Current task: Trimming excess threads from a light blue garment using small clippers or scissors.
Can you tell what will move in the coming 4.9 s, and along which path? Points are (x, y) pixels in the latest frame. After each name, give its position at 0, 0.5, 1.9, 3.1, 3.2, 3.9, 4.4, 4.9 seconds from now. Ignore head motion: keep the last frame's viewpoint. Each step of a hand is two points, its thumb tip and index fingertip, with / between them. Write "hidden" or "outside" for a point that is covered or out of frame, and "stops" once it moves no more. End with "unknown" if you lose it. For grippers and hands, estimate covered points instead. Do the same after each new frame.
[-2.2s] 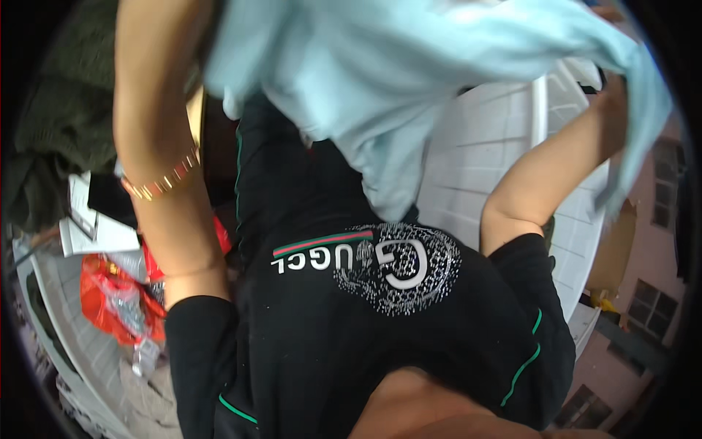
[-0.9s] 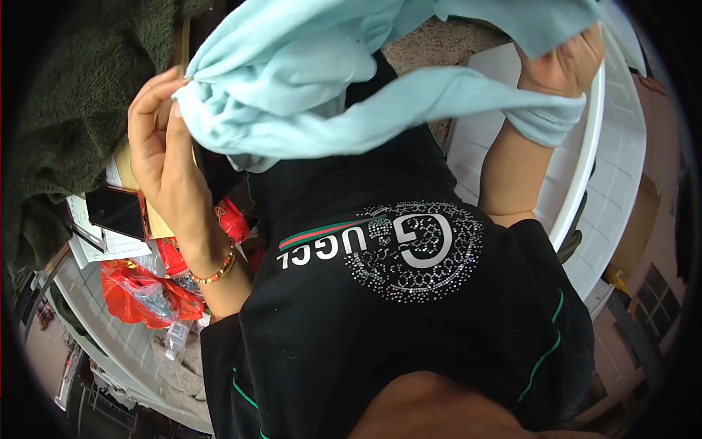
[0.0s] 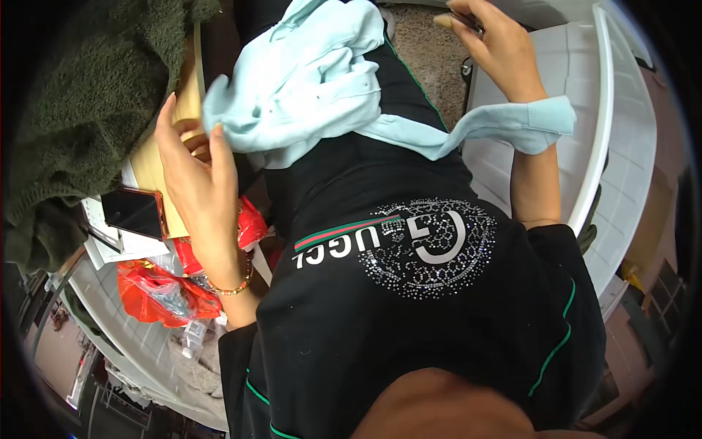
light blue garment: (307, 82) (287, 76) (301, 62) (305, 47) (314, 40) (306, 58) stops
small black thread snips: (466, 21) (469, 56) (426, 67) (435, 62) (437, 63) (464, 57) (478, 56) (438, 74)
left hand: (220, 122)/(183, 94) (369, 85)/(363, 74) (386, 74)/(366, 74) (400, 45)/(399, 20) (411, 53)/(411, 21) (412, 45)/(414, 30) (396, 54)/(406, 59) (398, 53)/(411, 61)
right hand: (457, 21)/(464, 7) (443, 54)/(441, 38) (428, 73)/(422, 54) (447, 74)/(432, 40) (445, 73)/(429, 42) (443, 66)/(435, 44) (462, 65)/(459, 31) (441, 85)/(421, 51)

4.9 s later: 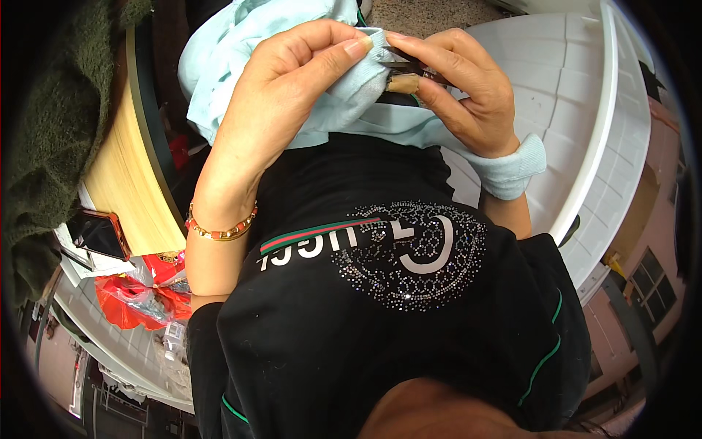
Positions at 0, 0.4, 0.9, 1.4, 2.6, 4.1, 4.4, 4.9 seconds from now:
light blue garment: (247, 49) (248, 47) (247, 51) (236, 54) (232, 47) (226, 49) (218, 57) (298, 100)
small black thread snips: (414, 66) (419, 64) (412, 67) (447, 48) (392, 59) (381, 61) (407, 64) (418, 52)
left hand: (361, 42)/(379, 50) (362, 41)/(380, 49) (365, 46)/(380, 56) (371, 32)/(381, 40) (342, 45)/(349, 16) (337, 51)/(348, 61) (348, 54)/(355, 60) (312, 59)/(325, 58)
right hand: (417, 79)/(394, 38) (424, 78)/(401, 38) (418, 77)/(392, 42) (412, 68)/(402, 39) (398, 75)/(374, 35) (388, 78)/(361, 42) (380, 81)/(368, 42) (385, 65)/(377, 9)

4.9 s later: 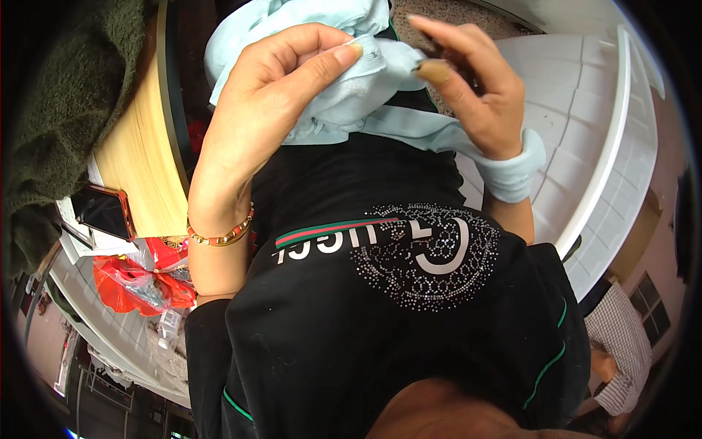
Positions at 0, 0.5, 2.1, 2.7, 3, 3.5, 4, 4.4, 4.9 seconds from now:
small black thread snips: (452, 61) (405, 60) (385, 68) (494, 41) (419, 72) (406, 51) (488, 39) (395, 69) (388, 61)
left hand: (354, 55)/(365, 56) (361, 55)/(370, 57) (346, 51)/(359, 57) (327, 59)/(343, 64) (336, 59)/(355, 62) (346, 54)/(354, 47) (317, 67)/(332, 68) (321, 65)/(339, 62) (316, 60)/(336, 60)
right hand: (419, 71)/(417, 17) (408, 80)/(389, 42) (399, 81)/(374, 49) (462, 45)/(460, 23) (400, 87)/(384, 39) (401, 74)/(382, 23) (450, 51)/(447, 27) (387, 92)/(367, 44) (394, 74)/(368, 38)

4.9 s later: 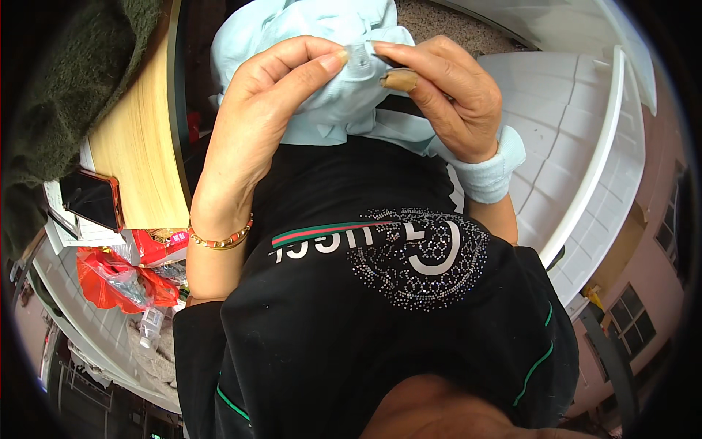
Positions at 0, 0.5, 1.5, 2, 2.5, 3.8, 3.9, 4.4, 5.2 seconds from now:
light blue garment: (335, 93) (342, 50) (394, 17) (454, 58) (508, 228) hidden hidden hidden hidden
light blue garment: hidden hidden hidden hidden hidden outside (299, 17) (361, 66) (348, 64)
small black thread snips: (400, 66) (602, 13) hidden hidden hidden (524, 49) (497, 40) (481, 60) (465, 31)
left hand: (334, 57)/(351, 60) (260, 85)/(261, 64) (419, 86)/(403, 93) (386, 5)/outside unknown

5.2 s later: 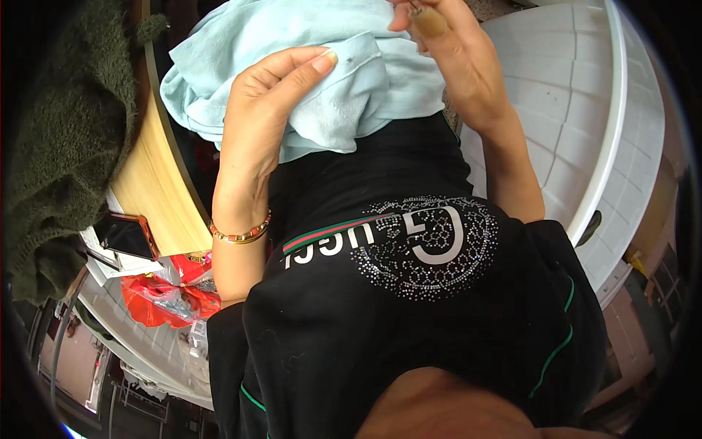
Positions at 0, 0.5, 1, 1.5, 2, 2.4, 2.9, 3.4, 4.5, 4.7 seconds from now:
light blue garment: (318, 77) (309, 87) (309, 94) (308, 96) (313, 93) (308, 98) (312, 97) (312, 103) (311, 96) (311, 95)
small black thread snips: (417, 13) (372, 61) (373, 58) (382, 51) (449, 23) (363, 68) (369, 65) stops
left hand: (328, 62)/(337, 56) (318, 57)/(334, 52) (319, 56)/(334, 54) (329, 52)/(345, 50) (288, 69)/(304, 66) (307, 62)/(330, 67) (313, 60)/(334, 67) (313, 59)/(337, 65) (309, 62)/(326, 63) (308, 63)/(325, 64)
right hand: (435, 13)/outside (377, 75)/(350, 36) (380, 73)/(353, 37) (381, 69)/(358, 38) (424, 38)/(413, 16) (375, 84)/(339, 45) (384, 81)/(347, 44) (383, 83)/(351, 51) (380, 89)/(341, 48) (378, 88)/(342, 49)

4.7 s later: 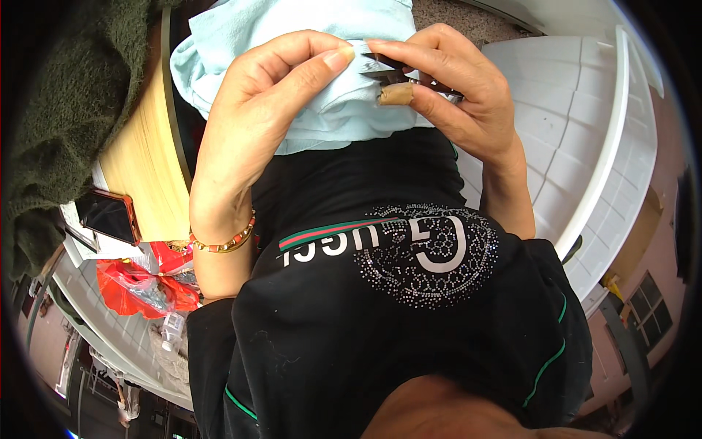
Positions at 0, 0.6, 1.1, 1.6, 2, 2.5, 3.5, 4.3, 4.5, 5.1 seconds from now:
light blue garment: (335, 88) (332, 100) (336, 94) (342, 91) (363, 96) (329, 98) (335, 94) (324, 103) (329, 99) (324, 84)
small black thread snips: (397, 72) (466, 74) (427, 78) (405, 73) (447, 68) (451, 53) (483, 52) (383, 71) (386, 67) (458, 38)
left hand: (341, 54)/(354, 60) (343, 51)/(357, 50) (342, 59)/(361, 58) (351, 59)/(363, 59) (378, 53)/(377, 50) (338, 68)/(351, 72) (337, 77)/(345, 73) (334, 60)/(346, 67) (334, 60)/(343, 66) (315, 58)/(327, 59)
right hand: (401, 91)/(374, 47) (431, 79)/(424, 52) (413, 92)/(400, 43) (410, 90)/(390, 55) (412, 85)/(401, 48) (423, 67)/(415, 25) (433, 62)/(430, 51) (393, 85)/(367, 47) (390, 85)/(368, 49) (421, 51)/(417, 16)

